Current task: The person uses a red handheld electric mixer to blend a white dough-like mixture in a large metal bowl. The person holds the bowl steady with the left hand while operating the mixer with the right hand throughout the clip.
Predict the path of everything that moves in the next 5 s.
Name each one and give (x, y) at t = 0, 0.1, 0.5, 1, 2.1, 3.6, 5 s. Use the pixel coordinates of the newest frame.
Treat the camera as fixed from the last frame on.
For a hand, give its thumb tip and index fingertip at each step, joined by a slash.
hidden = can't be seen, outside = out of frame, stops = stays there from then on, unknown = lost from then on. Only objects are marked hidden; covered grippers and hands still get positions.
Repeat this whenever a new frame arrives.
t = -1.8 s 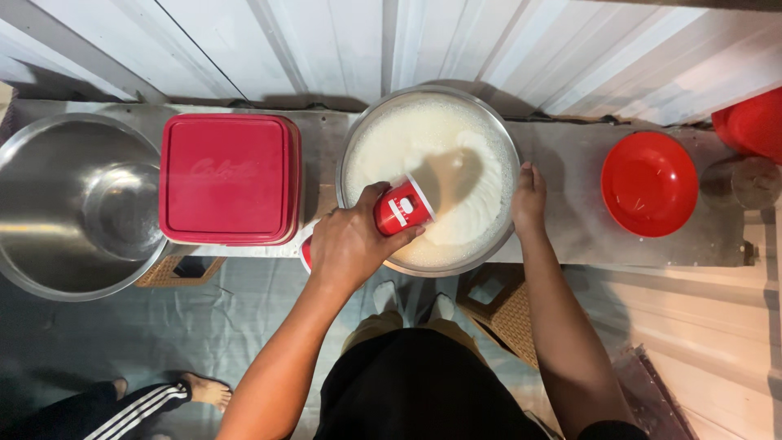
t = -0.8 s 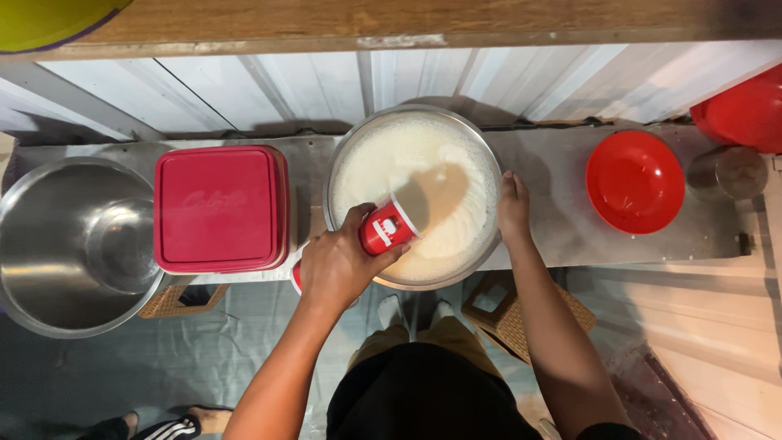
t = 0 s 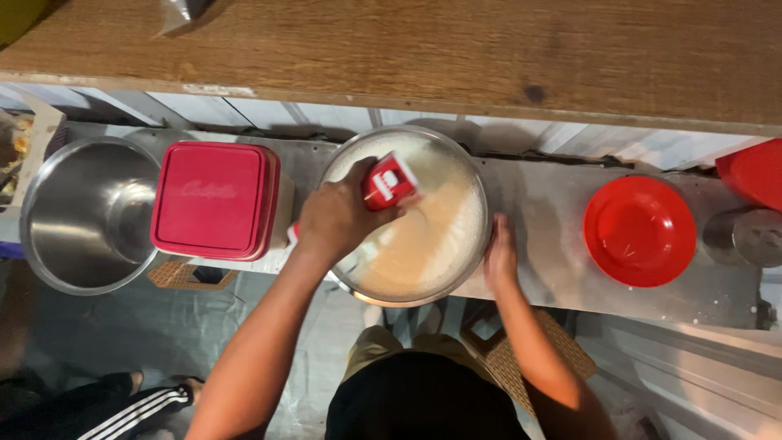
red electric hand mixer: (360, 203) (351, 214) (387, 197) (385, 217) (402, 222) (349, 220) (380, 209)
left hand: (403, 212)/(370, 162) (393, 229)/(366, 172) (427, 209)/(400, 151) (423, 231)/(403, 170) (431, 209)/(407, 165) (366, 194)/(344, 155) (400, 192)/(374, 149)
right hand: (505, 217)/(490, 212) (504, 191)/(493, 190) (491, 244)/(483, 252) (496, 200)/(500, 200) (498, 209)/(496, 204) (518, 231)/(505, 221) (516, 201)/(501, 196)

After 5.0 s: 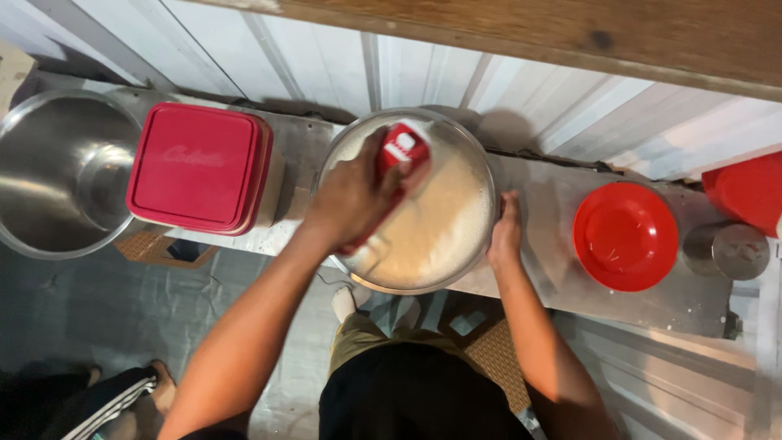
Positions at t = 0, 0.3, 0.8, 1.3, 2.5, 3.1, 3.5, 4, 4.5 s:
red electric hand mixer: (381, 186) (378, 238) (423, 212) (401, 255) (423, 199) (405, 248) (403, 217) (407, 212) (380, 234)
left hand: (404, 169)/(379, 125) (403, 209)/(389, 175) (439, 198)/(421, 150) (432, 235)/(414, 174) (437, 179)/(415, 135) (430, 227)/(416, 176) (428, 198)/(411, 152) (430, 194)/(413, 148) (403, 235)/(387, 177)
right hand: (513, 194)/(497, 189) (501, 202)/(498, 200) (509, 226)/(490, 219) (490, 235)/(480, 227) (494, 245)/(484, 234) (483, 236)/(481, 229) (507, 215)/(499, 208) (488, 242)/(489, 235) (501, 179)/(495, 181)

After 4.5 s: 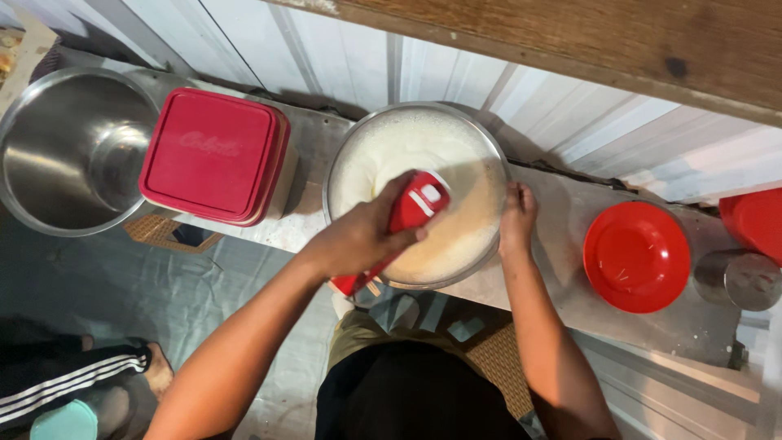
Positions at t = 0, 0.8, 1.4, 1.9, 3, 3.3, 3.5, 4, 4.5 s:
red electric hand mixer: (393, 233) (406, 236) (399, 226) (422, 186) (424, 230) (402, 226) (377, 228) (351, 229) (363, 232)
large metal bowl of white batter: (417, 196) (415, 192) (418, 191) (418, 185) (435, 191) (428, 181) (423, 177) (407, 182) (414, 185)
left hand: (418, 236)/(404, 176) (436, 236)/(425, 172) (425, 227)/(413, 167) (446, 185)/(423, 124) (447, 214)/(426, 168) (421, 211)/(396, 164) (398, 211)/(371, 162) (373, 211)/(354, 160) (383, 219)/(363, 166)
right hand: (513, 185)/(506, 186) (512, 210)/(513, 207) (513, 194)/(509, 191) (520, 208)/(513, 204) (499, 242)/(491, 237) (516, 221)/(513, 213) (517, 201)/(517, 199) (509, 206)/(502, 202) (511, 201)/(509, 200)

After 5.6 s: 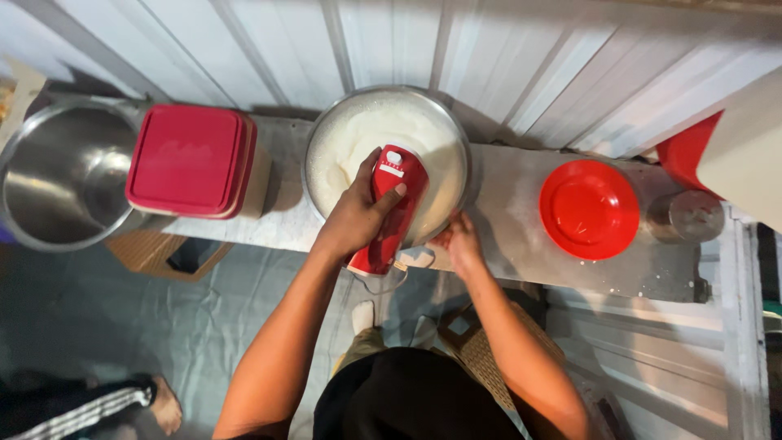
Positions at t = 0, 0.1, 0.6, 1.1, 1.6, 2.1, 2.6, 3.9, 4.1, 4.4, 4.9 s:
red electric hand mixer: (387, 210) (389, 207) (386, 221) (371, 147) (403, 158) (373, 201) (367, 174) (400, 172) (363, 194) (405, 203) (351, 216)
large metal bowl of white batter: (386, 169) (386, 172) (399, 168) (391, 163) (370, 160) (395, 165) (394, 174) (383, 182) (389, 182) (385, 181) (390, 185)
left hand: (400, 192)/(375, 155) (403, 186)/(376, 146) (407, 207)/(397, 158) (395, 126)/(370, 80) (424, 137)/(402, 90) (399, 189)/(389, 139) (389, 161)/(369, 106) (419, 157)/(394, 105) (389, 180)/(374, 130) (416, 191)/(412, 147) (375, 206)/(364, 158)
right hand: (456, 211)/(444, 209) (442, 226)/(433, 226) (489, 202)/(484, 198) (490, 200)/(478, 193) (438, 238)/(428, 228) (485, 212)/(479, 205) (499, 192)/(498, 191) (463, 245)/(454, 238) (491, 191)/(490, 190) (471, 234)/(468, 227) (484, 190)/(485, 190)

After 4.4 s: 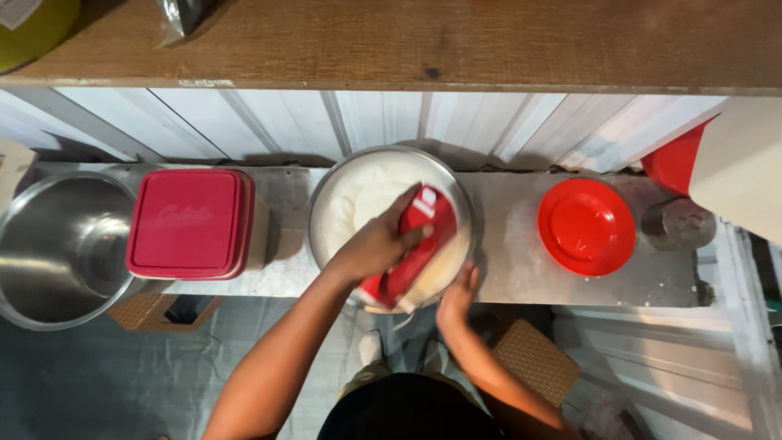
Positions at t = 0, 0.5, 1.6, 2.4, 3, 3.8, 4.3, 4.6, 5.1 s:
red electric hand mixer: (411, 247) (361, 265) (403, 268) (383, 291) (355, 256) (412, 251) (417, 210) (414, 235) (403, 244)
large metal bowl of white batter: (390, 229) (388, 232) (385, 229) (400, 228) (422, 229) (394, 223) (379, 229) (392, 228) (381, 226)
left hand: (421, 236)/(411, 194) (383, 253)/(367, 208) (423, 249)/(408, 203) (402, 279)/(388, 232) (377, 228)/(350, 179) (430, 237)/(419, 190) (429, 191)/(406, 154) (432, 217)/(418, 174) (423, 226)/(408, 181)
right hand: (470, 266)/(466, 258) (476, 222)/(477, 221) (471, 240)/(465, 234) (488, 236)/(478, 231) (512, 226)/(509, 222) (490, 216)/(475, 213) (439, 297)/(431, 297) (491, 238)/(481, 234) (440, 291)/(435, 286)

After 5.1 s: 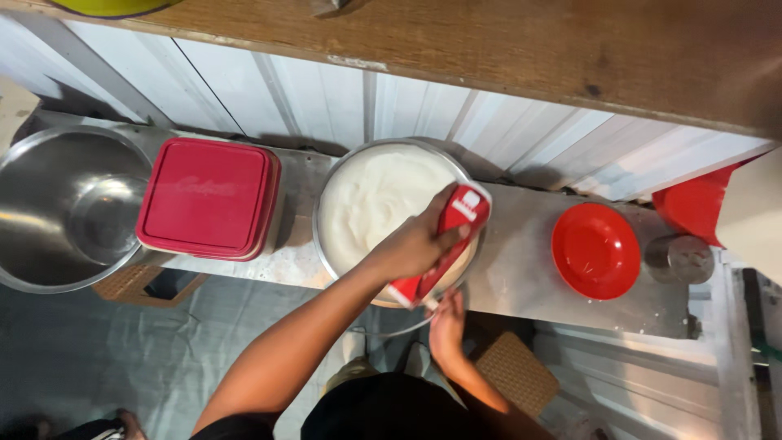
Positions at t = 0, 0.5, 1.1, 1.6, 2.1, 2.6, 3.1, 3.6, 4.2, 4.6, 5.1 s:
red electric hand mixer: (441, 244) (378, 235) (446, 224) (433, 257) (426, 283) (439, 203) (423, 280) (421, 232) (410, 214) (357, 225) (345, 275)
large metal bowl of white batter: (397, 222) (410, 227) (403, 229) (401, 227) (415, 231) (394, 232) (397, 231) (396, 231) (395, 231) (397, 230) (410, 221)
left hand: (467, 229)/(452, 182) (404, 215)/(384, 164) (459, 203)/(436, 165) (455, 240)/(440, 196) (452, 282)/(452, 227) (453, 177)/(422, 144) (449, 279)/(452, 228) (441, 211)/(427, 172) (423, 193)/(405, 159) (373, 205)/(364, 164) (361, 263)/(351, 212)
right hand: (449, 294)/(445, 288) (498, 228)/(498, 227) (485, 288)/(470, 280) (483, 263)/(475, 254) (512, 239)/(496, 231) (451, 312)/(436, 319) (488, 240)/(479, 231) (473, 294)/(460, 283) (483, 241)/(479, 237) (486, 241)/(484, 237) (478, 278)/(474, 268)

